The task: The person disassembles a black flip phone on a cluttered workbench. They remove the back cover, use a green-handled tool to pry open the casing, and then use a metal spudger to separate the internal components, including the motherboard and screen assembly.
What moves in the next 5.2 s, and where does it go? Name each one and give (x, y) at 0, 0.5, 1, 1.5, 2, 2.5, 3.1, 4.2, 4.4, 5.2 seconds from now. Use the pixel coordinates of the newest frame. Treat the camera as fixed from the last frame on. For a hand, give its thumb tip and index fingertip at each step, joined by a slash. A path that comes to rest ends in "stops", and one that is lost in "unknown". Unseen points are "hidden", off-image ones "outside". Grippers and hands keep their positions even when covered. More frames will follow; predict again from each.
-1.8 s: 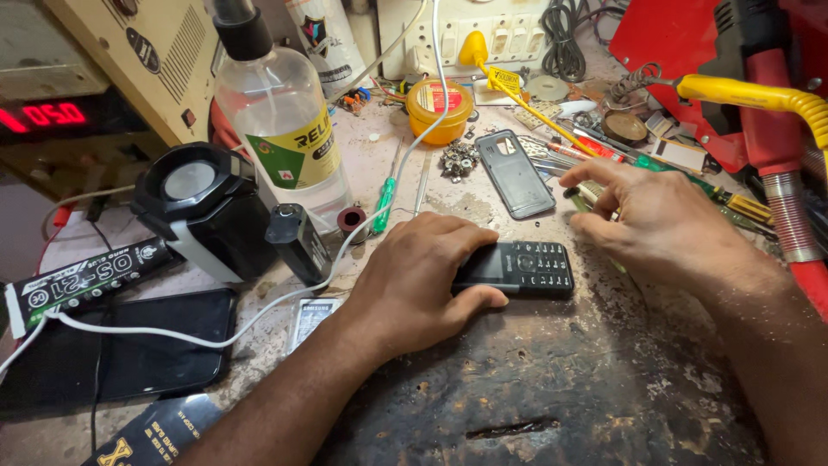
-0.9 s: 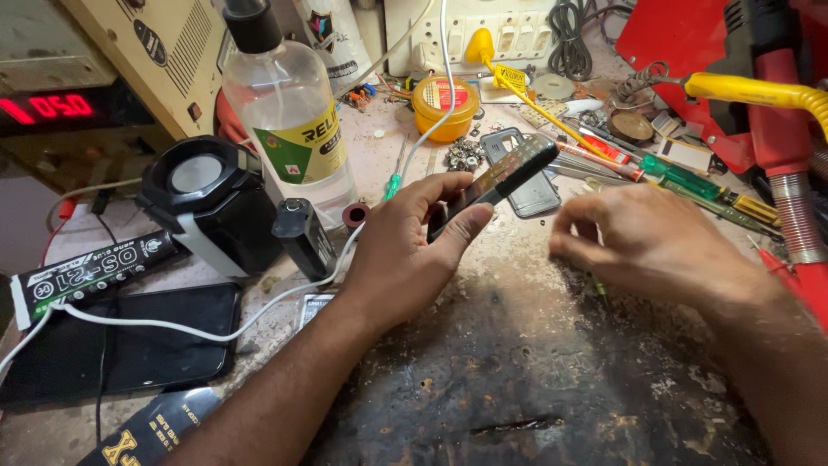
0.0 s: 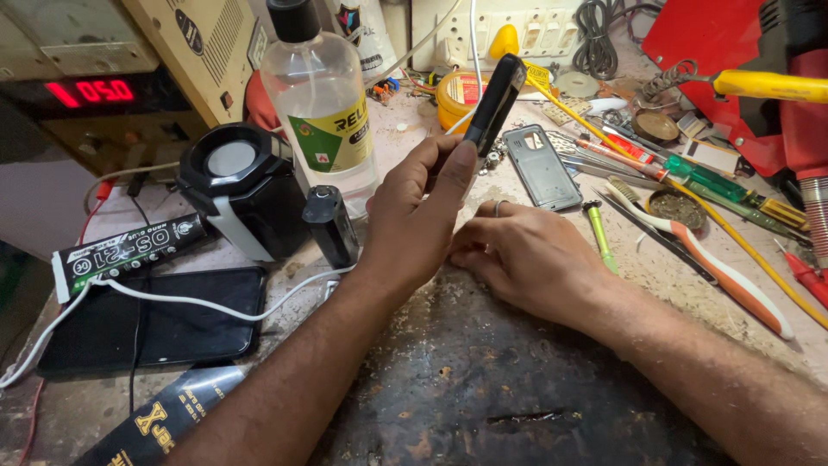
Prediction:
black keypad phone: (489, 116) (474, 114) (495, 130) (491, 136) (494, 144) (529, 193) (525, 253) (517, 248) stops
lime-green precision screwdriver: (602, 239) (602, 239) (602, 239) (602, 239) (602, 239) (634, 260) (669, 233) (740, 123) (741, 122) hidden
left hand: (467, 149)/(473, 155) (455, 144)/(470, 157) (474, 159)/(482, 165) (476, 162)/(483, 171) (477, 158)/(486, 180) (514, 219)/(498, 190) (520, 286)/(505, 237) (490, 220)/(499, 244) stops
right hand: (460, 260)/(458, 252) (492, 242)/(503, 238) (475, 297)/(470, 292) (574, 175)/(569, 165) (573, 178)/(569, 164) (594, 253)/(622, 226) (613, 202)/(622, 179) (666, 134)/(744, 87) (656, 134)/(738, 89) (627, 161)/(691, 105)

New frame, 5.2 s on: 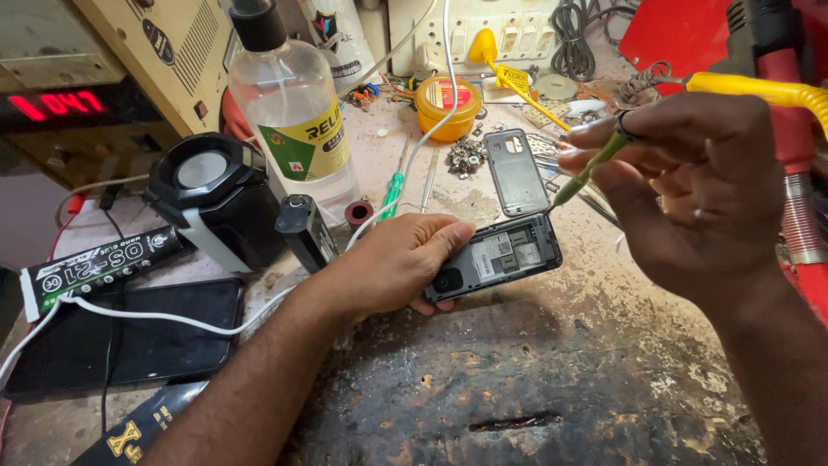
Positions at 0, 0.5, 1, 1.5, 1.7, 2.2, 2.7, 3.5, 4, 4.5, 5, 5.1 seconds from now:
black keypad phone: (493, 256) (495, 259) (496, 260) (503, 248) (500, 238) (500, 231) (498, 230) (497, 177) (498, 172) (484, 155) (469, 158) (470, 163)
lime-green precision screwdriver: (589, 168) (590, 163) (589, 143) (639, 129) (645, 120) (654, 116) (649, 124) (634, 125) (613, 134) (597, 130) (599, 134) (621, 129)
left hand: (467, 229)/(478, 254) (470, 231)/(481, 254) (471, 233)/(477, 261) (472, 224)/(477, 251) (469, 216)/(472, 245) (467, 213)/(469, 236) (466, 212)/(468, 236) (473, 202)/(469, 172) (463, 202)/(467, 160) (465, 175)/(447, 157) (447, 167)/(439, 165) (446, 169)/(441, 169)
right hand: (594, 171)/(649, 117) (564, 192)/(629, 113) (559, 187)/(630, 84) (624, 125)/(656, 95) (627, 133)/(665, 83) (591, 148)/(604, 128) (576, 160)/(595, 138) (575, 143)/(589, 133) (565, 151)/(578, 142) (540, 174)/(574, 140) (544, 173)/(565, 143) (567, 170)/(589, 135)

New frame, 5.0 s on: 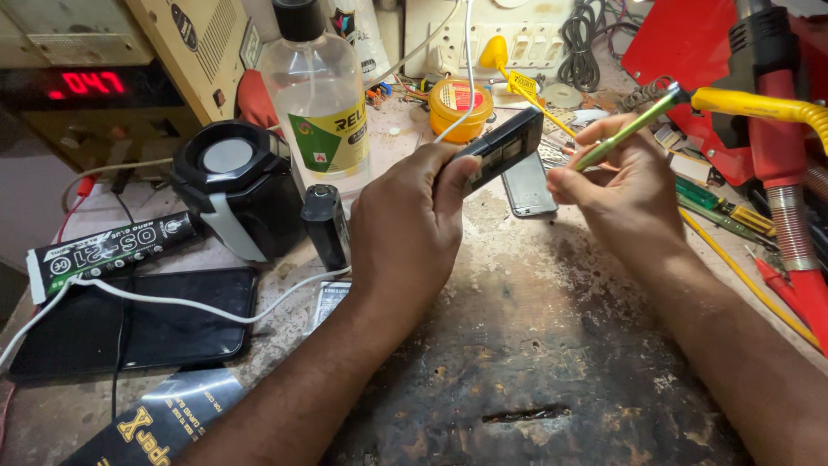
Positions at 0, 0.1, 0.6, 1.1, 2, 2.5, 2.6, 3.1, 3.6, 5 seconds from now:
black keypad phone: (492, 153) (492, 158) (482, 188) (501, 204) (501, 212) (530, 269) (525, 271) (529, 277) (530, 281) (536, 290)
lime-green precision screwdriver: (621, 135) (644, 130) (607, 210) stops
left hand: (470, 160)/(460, 159) (469, 162)/(461, 163) (460, 176)/(473, 188) (524, 214)/(470, 143) (529, 262)/(484, 203) (535, 324)/(531, 235) (530, 331)/(526, 237) (535, 322)/(520, 247) (535, 324)/(523, 250) (537, 333)/(522, 261)
right hand: (555, 172)/(577, 144) (578, 171)/(600, 138) (598, 261)/(604, 200) (576, 211)/(588, 199) (646, 216)/(658, 213) (606, 161)/(609, 150) (595, 165)/(598, 154) (620, 181)/(630, 167) (642, 167)/(640, 158) (545, 165)/(545, 163)

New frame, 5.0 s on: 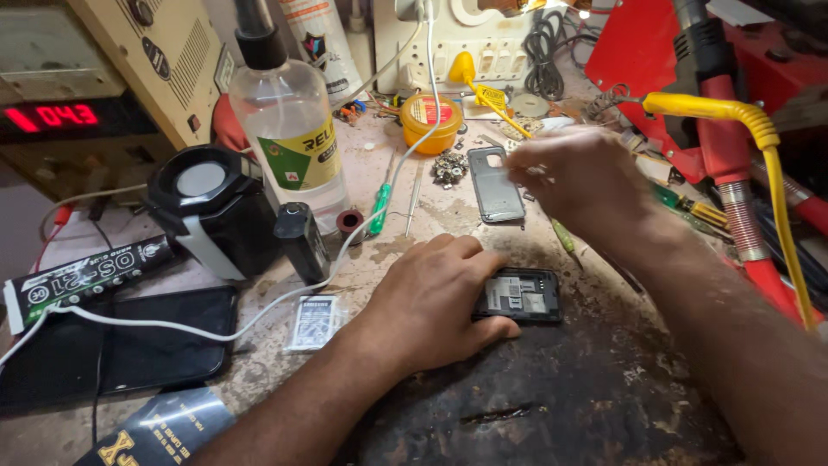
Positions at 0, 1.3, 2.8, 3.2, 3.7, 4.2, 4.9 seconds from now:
black keypad phone: (511, 294) (499, 290) (491, 281) (489, 282) (491, 291) (488, 265) (487, 263)
flat metal spudger: hidden (547, 188) (615, 232) (592, 254) (618, 206) (601, 223) (583, 242)
left hand: (514, 335)/(497, 267) (499, 344)/(492, 258) (496, 330)/(465, 268) (494, 328)/(472, 262) (486, 339)/(467, 253) (476, 302)/(470, 250) (474, 297)/(460, 243)
right hand: (515, 175)/(515, 173) (546, 149)/(530, 121) (554, 252)/(558, 244) (542, 261)/(538, 255) (565, 236)/(568, 223) (551, 265)/(557, 250) (544, 273)/(548, 265)

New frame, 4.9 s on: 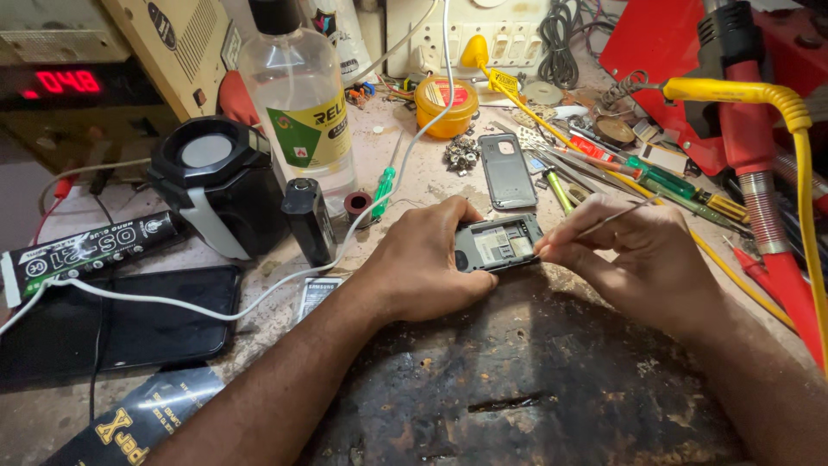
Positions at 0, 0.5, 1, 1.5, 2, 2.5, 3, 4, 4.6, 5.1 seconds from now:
black keypad phone: (497, 245) (498, 244) (500, 251) (503, 252) (509, 257) (503, 256) (501, 254) (512, 229) (547, 250) (531, 258)
flat metal spudger: (598, 225) (607, 225) (614, 247) (628, 274) (625, 267) (623, 278) (615, 253) (665, 275) (702, 211) (696, 224)
left hand: (483, 279)/(469, 224) (485, 279)/(469, 220) (491, 293)/(478, 229) (492, 292)/(479, 227) (490, 295)/(490, 225) (489, 298)/(480, 228) (488, 295)/(481, 227) (500, 277)/(486, 212) (555, 249)/(535, 226) (540, 247)/(531, 213)
right hand: (555, 257)/(560, 249) (552, 257)/(563, 250) (557, 271)/(570, 267) (558, 288)/(566, 281) (558, 288)/(575, 280) (553, 288)/(564, 283) (546, 283)/(558, 278) (589, 254)/(606, 251) (618, 221)/(634, 210) (606, 226)/(626, 215)

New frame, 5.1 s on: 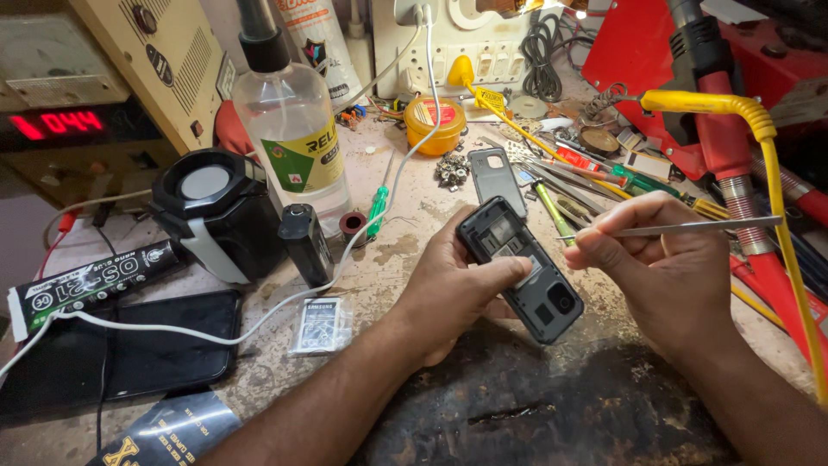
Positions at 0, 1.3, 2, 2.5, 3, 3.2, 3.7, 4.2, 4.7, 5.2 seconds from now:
black keypad phone: (520, 269) (539, 275) (551, 282) (564, 289) (545, 274) (538, 270) (569, 241) (626, 215) (623, 217) (622, 222)
flat metal spudger: (673, 229) (640, 304) (665, 267) (668, 237) (621, 307) (608, 308) (661, 290) (766, 226) stops
black phone keypad cover: hidden hidden hidden hidden hidden hidden (493, 253) (477, 237) (461, 243) (458, 247)
left hand: (527, 259)/(518, 226) (545, 297)/(543, 268) (545, 316)/(553, 278) (545, 316)/(550, 231) (535, 309)/(525, 230) (529, 304)/(521, 224) (517, 300)/(509, 231) (501, 265)/(484, 216) (483, 276)/(456, 207) (482, 271)/(460, 218)
right hand: (590, 235)/(607, 223) (553, 259)/(586, 267) (567, 257)/(594, 256) (588, 233)/(604, 231) (555, 326)/(590, 273) (554, 318)/(610, 282) (587, 281)/(619, 253) (676, 195)/(599, 194) (673, 202)/(595, 193) (673, 211)/(597, 201)

